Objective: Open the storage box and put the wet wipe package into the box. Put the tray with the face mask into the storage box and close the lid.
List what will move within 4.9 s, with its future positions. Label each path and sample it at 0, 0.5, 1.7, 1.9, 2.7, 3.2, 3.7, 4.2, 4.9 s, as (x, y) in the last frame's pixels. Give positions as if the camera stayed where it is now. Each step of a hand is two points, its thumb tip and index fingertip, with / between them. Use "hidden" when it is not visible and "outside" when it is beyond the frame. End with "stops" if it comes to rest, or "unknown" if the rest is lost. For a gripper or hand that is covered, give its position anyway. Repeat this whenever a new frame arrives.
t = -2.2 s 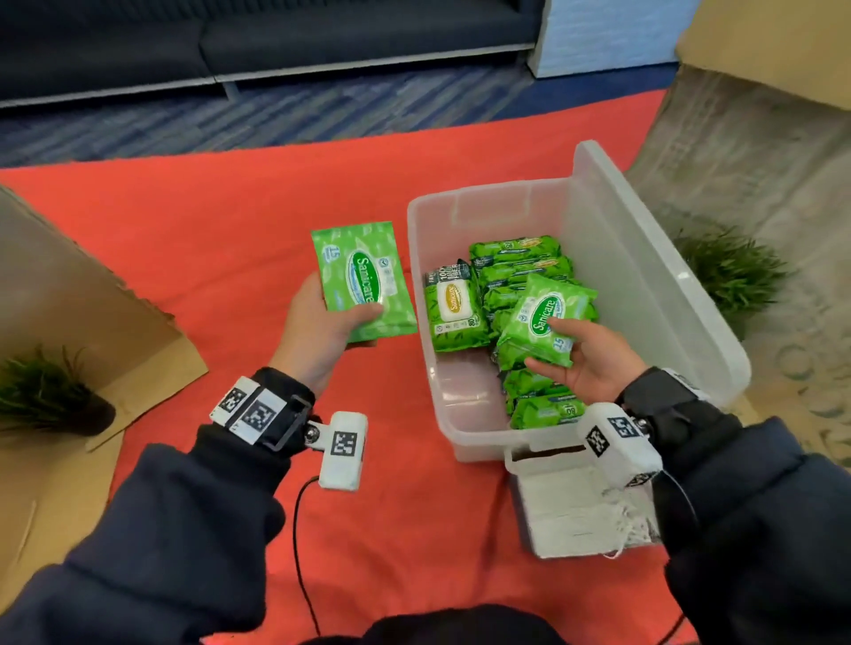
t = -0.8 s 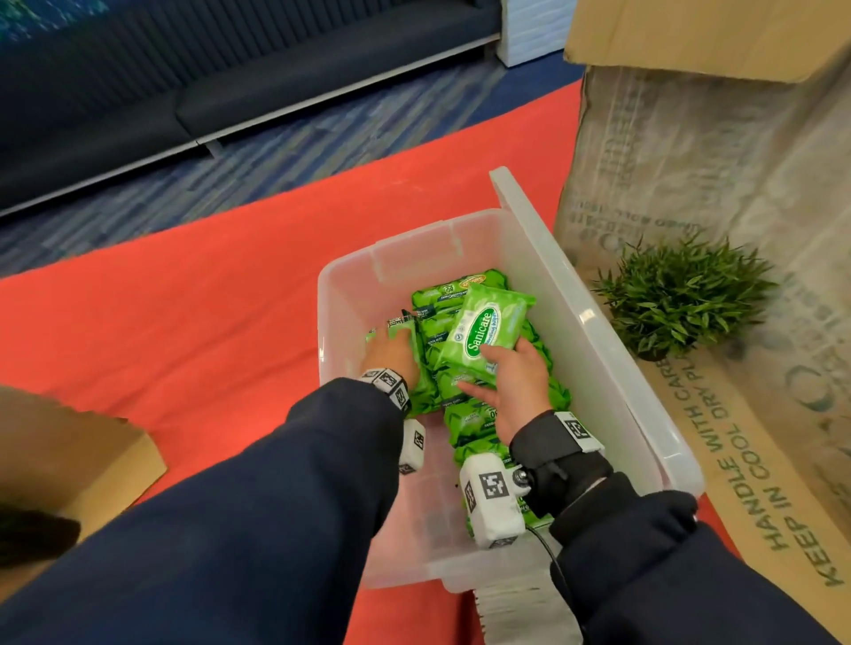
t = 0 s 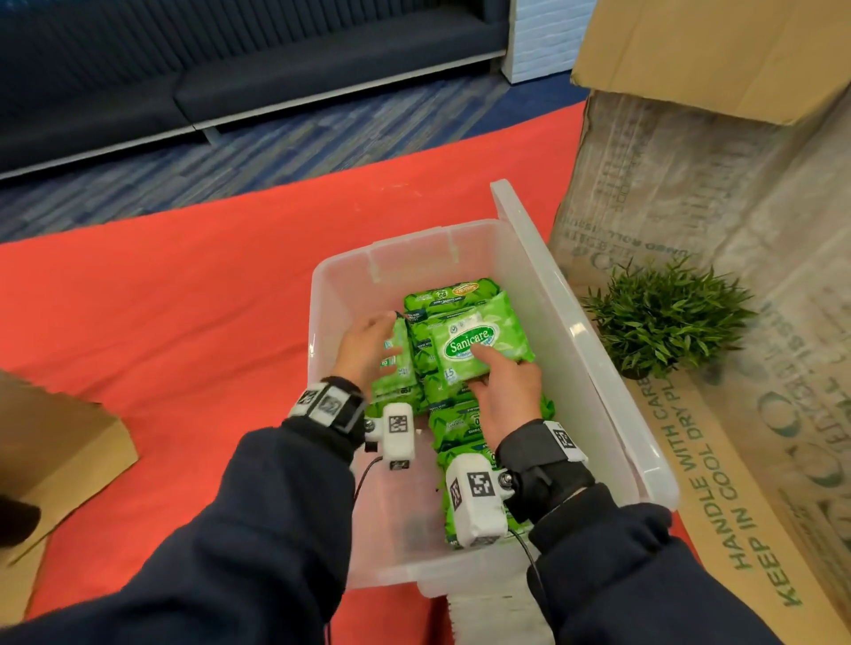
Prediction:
green Sanicare wet wipe pack: (392, 362) (384, 380) hidden hidden hidden hidden hidden hidden hidden
green Sanicare wet wipe pack: (475, 342) (414, 342) (395, 372) (383, 358) stops
blue tray of white face masks: (499, 618) (499, 618) (499, 618) (499, 618) outside outside (362, 453) (410, 478) (371, 484)
left hand: (394, 315)/(392, 316) (375, 326)/(366, 319) (403, 350)/(413, 344) (401, 447)/(399, 464) (363, 607)/(383, 553) (303, 522)/(292, 459) (318, 484)/(328, 452) (316, 485)/(323, 453) (318, 483)/(319, 450)
right hand: (468, 353)/(484, 342) (433, 359)/(445, 346) (427, 365)/(432, 357) (382, 447)/(391, 459) outside/(473, 568) outside (350, 384)/(365, 411) (337, 436)/(385, 419) (419, 511)/(445, 468)

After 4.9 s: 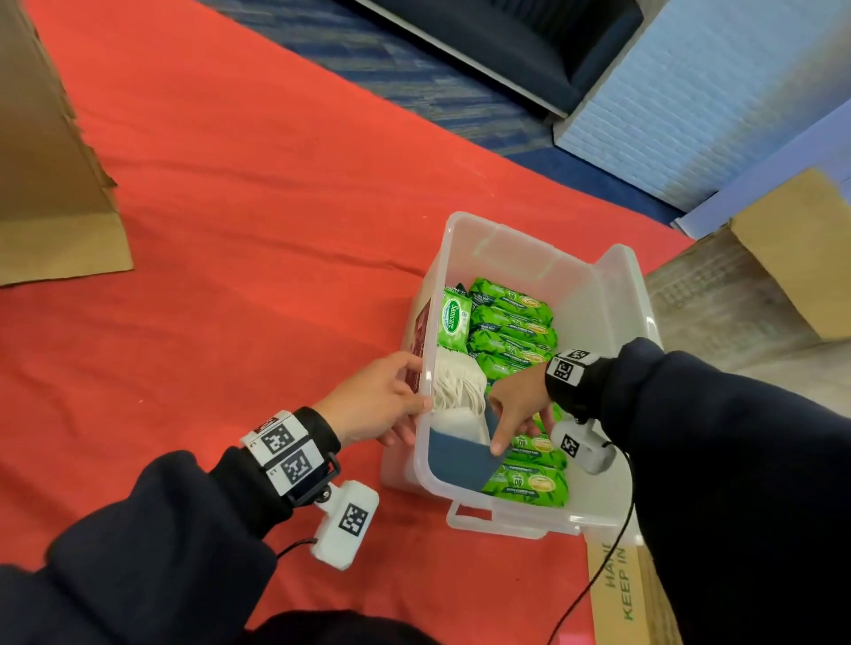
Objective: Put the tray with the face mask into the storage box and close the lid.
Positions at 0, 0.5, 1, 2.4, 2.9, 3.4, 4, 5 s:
clear plastic storage box: (497, 376) (497, 376) (497, 376) (497, 376) (515, 402) (501, 410) (425, 359) (415, 370)
translucent plastic box lid: (622, 339) (622, 339) (641, 390) (553, 384) (537, 381) (526, 388) (449, 318) (432, 334)
left hand: (430, 399)/(431, 372) (430, 399)/(428, 371) (426, 404)/(428, 329) (445, 416)/(429, 377) (494, 239)/(479, 210) (486, 235)/(452, 231) (298, 308)/(264, 321) (284, 335)/(264, 321)
right hand: (490, 458)/(521, 435) (449, 491)/(493, 458) (666, 362)/(671, 393) (624, 486)/(627, 480) (598, 485)/(579, 480) (615, 468)/(568, 470) (577, 300)/(557, 321) (555, 370)/(558, 359)

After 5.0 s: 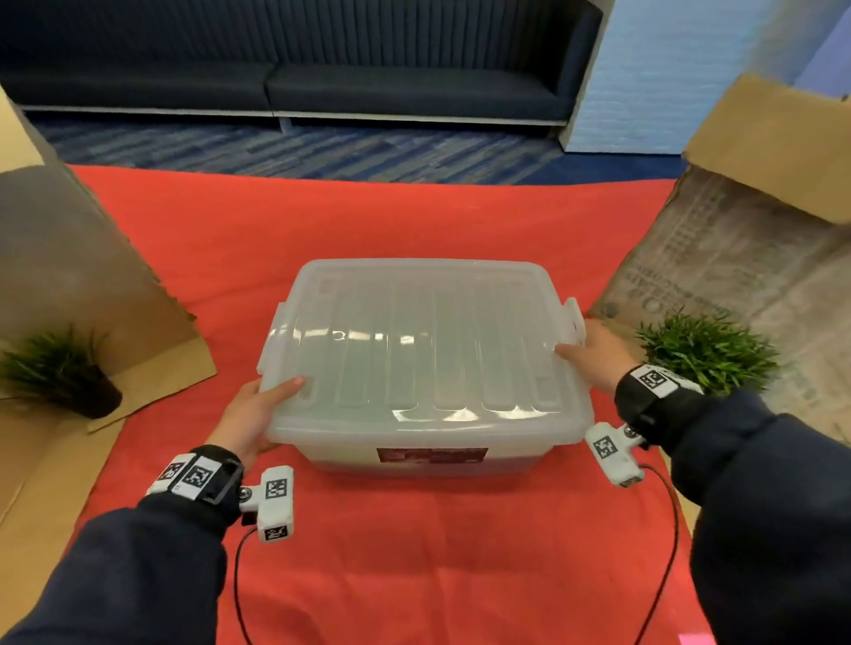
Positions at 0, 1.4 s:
left hand: (303, 381)/(292, 377) (350, 396)/(332, 362)
right hand: (558, 348)/(562, 339) (496, 394)/(509, 356)

